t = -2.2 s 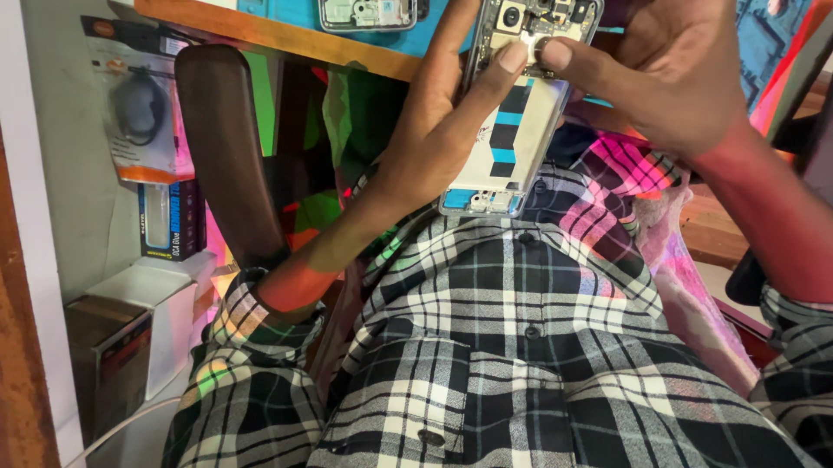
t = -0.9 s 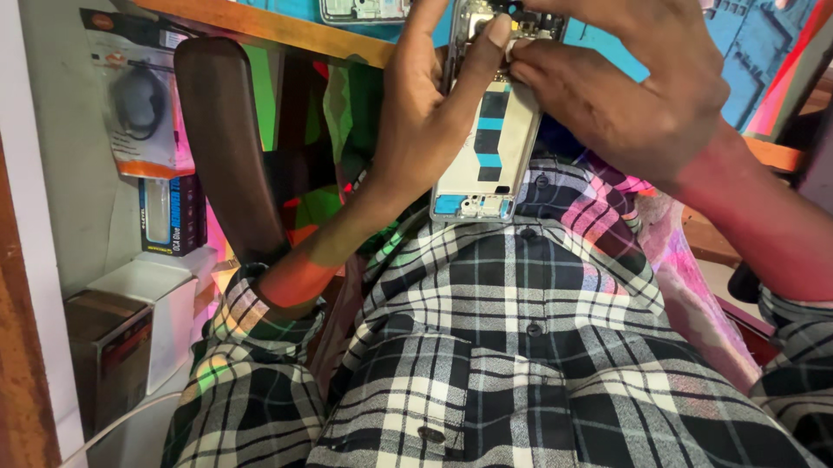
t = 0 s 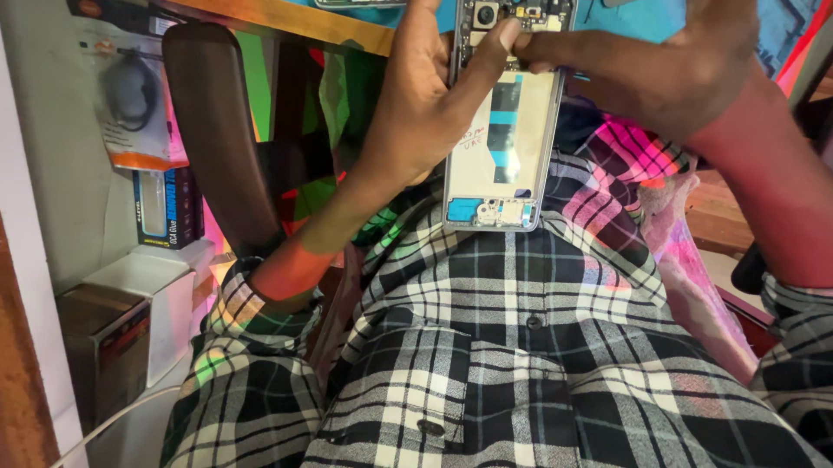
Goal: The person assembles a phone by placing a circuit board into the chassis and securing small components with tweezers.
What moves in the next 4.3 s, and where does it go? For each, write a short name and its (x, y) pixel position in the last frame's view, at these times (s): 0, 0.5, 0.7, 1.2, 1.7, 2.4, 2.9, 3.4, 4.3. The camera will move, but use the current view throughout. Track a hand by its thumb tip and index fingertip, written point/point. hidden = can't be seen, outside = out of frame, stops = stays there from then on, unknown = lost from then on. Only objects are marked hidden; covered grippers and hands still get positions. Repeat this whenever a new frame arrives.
open phone chassis with circuit board: (508, 107) (514, 101) (514, 98) (517, 92) (519, 93) (530, 104) (538, 103) (540, 106) (532, 106)
left hand: (507, 42)/outside (519, 48)/outside (523, 54)/outside (525, 58)/outside (524, 65)/outside (528, 68)/outside (542, 79)/outside stops
right hand: (563, 59)/(549, 40) (574, 39)/(581, 14) (555, 46)/(569, 2) (544, 52)/outside (545, 46)/outside (556, 38)/outside (549, 36)/(556, 11) (548, 41)/(558, 20) (571, 6)/(554, 5)

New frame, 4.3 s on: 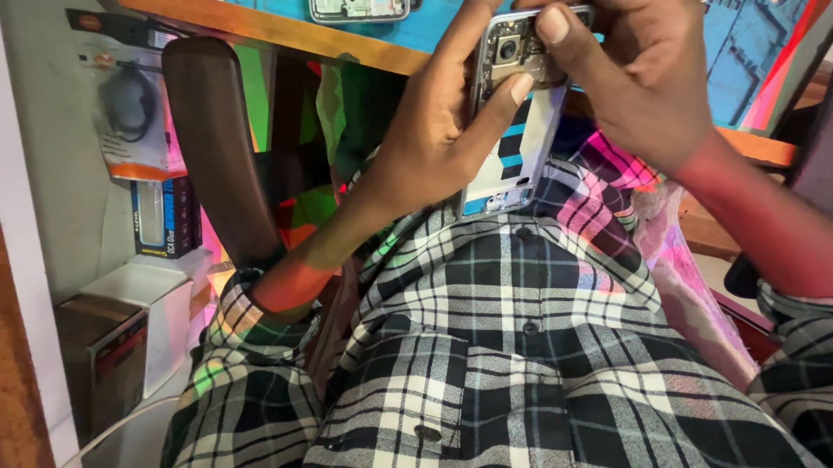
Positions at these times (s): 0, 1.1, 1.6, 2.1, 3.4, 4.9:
open phone chassis with circuit board: (518, 114) (521, 126) (516, 127) (506, 124) (453, 83) (448, 55)
left hand: (527, 88)/outside (530, 103)/outside (526, 107)/outside (509, 78)/outside (444, 21)/outside (425, 51)/outside
right hand: (552, 19)/(536, 17) (533, 39)/(524, 32) (534, 31)/(517, 35) (534, 59)/(505, 13) unknown

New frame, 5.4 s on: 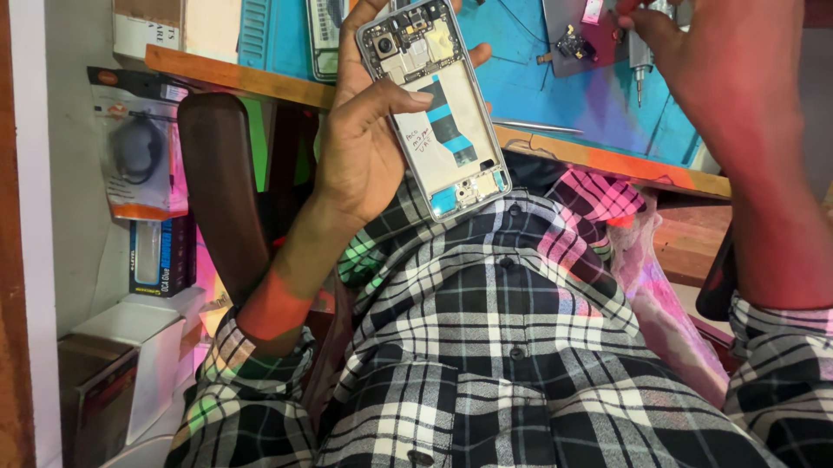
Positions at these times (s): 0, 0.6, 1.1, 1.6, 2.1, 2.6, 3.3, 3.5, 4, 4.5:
open phone chassis with circuit board: (435, 110) (435, 113) (434, 115) (463, 136) (488, 163) (488, 161) (481, 141) stops
small black camera module: (544, 58) (544, 58) (537, 66) (506, 91) (464, 126) (468, 120) hidden hidden hidden hidden
left hand: (415, 104)/outside (415, 103)/outside (420, 111)/outside (398, 70)/(418, 12) (441, 89)/(478, 47) (458, 152)/(464, 38) (473, 119)/(476, 53) (476, 117)/(477, 55) stops
right hand: (663, 23)/(652, 8) (659, 7)/outside (567, 64)/(550, 62) (527, 85)/(529, 60) (508, 116)/(479, 114) (491, 121)/(489, 107) (501, 113)/(508, 98) (492, 112)/(506, 97) (497, 119)/(504, 103) (497, 120)/(502, 103)

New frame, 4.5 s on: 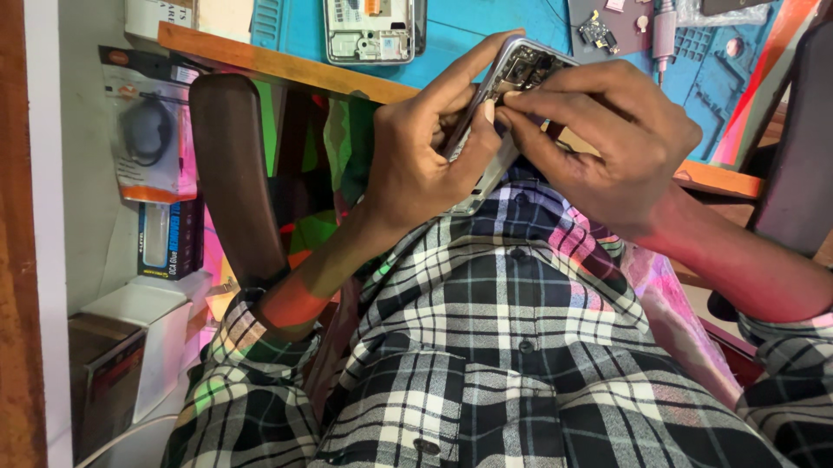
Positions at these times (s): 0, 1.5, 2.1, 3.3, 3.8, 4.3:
open phone chassis with circuit board: (501, 130) (443, 91) (436, 72) (441, 78) stops
silver precision screwdriver: (664, 32) (673, 7) (603, 83) (586, 108) stops
tiny round metal component: (642, 22) (642, 22) (642, 22) (652, 6) (657, 1) (651, 13)
left hand: (491, 106)/(494, 41) (404, 39)/outside (384, 22)/outside (397, 32)/outside stops
right hand: (515, 107)/(523, 89) (677, 36)/(703, 6) (620, 121)/(620, 67) (687, 4)/outside outside (675, 26)/outside

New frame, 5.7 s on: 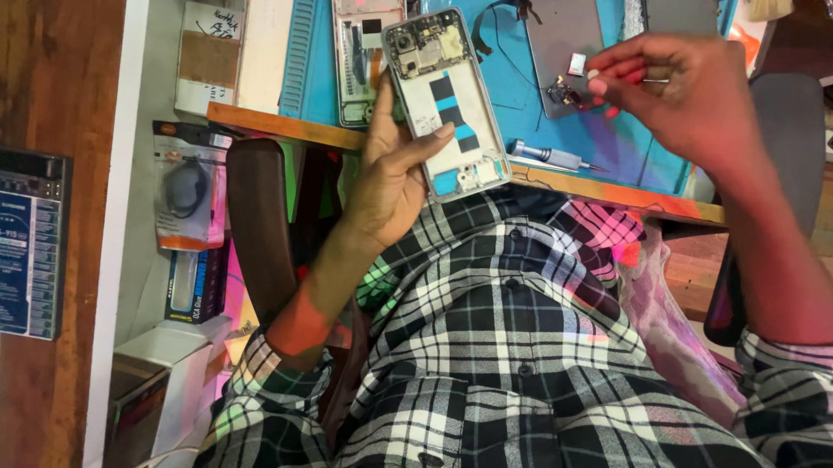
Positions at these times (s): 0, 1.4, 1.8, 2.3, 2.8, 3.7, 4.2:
open phone chassis with circuit board: (446, 107) (434, 93) (440, 79) (447, 72) (452, 72) (449, 87) (451, 86)
left hand: (444, 136)/(404, 59) (474, 171)/(372, 52) (480, 160)/(371, 71) (484, 158)/(352, 59) (474, 161)/(357, 53) (476, 157)/(372, 55) (476, 155)/(373, 54)
right hand: (594, 85)/(592, 65) (537, 148)/(520, 129) (513, 164)/(502, 168) (519, 157)/(507, 163) (517, 156)/(508, 161) (510, 161)/(500, 167) (515, 150)/(500, 168)

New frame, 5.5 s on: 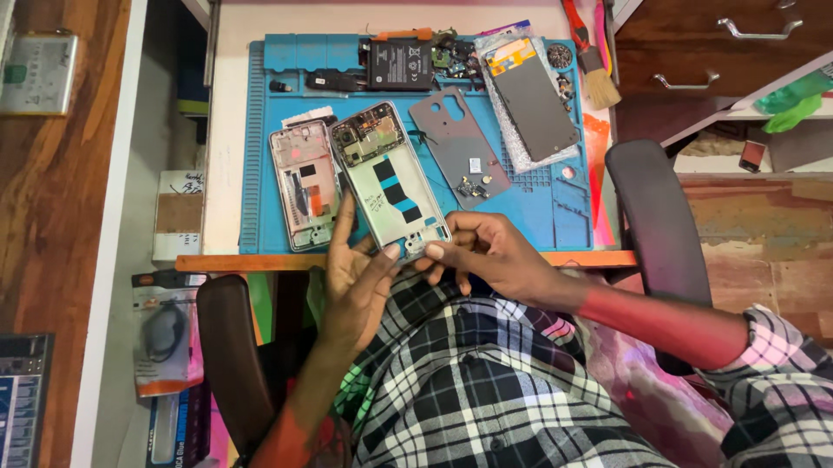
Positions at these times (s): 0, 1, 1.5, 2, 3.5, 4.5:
open phone chassis with circuit board: (391, 182) (391, 180) (428, 193) (436, 177) (428, 184) (427, 198)
left hand: (394, 251)/(355, 187) (388, 250)/(355, 193) (397, 252)/(367, 181) (382, 230)/(386, 201) (355, 217)/(368, 192) (347, 217)/(364, 196)
right hand: (435, 247)/(429, 256) (435, 246)/(421, 250) (459, 206)/(457, 221) (463, 194)/(456, 185) (453, 210)/(444, 203) (446, 228)/(434, 231)

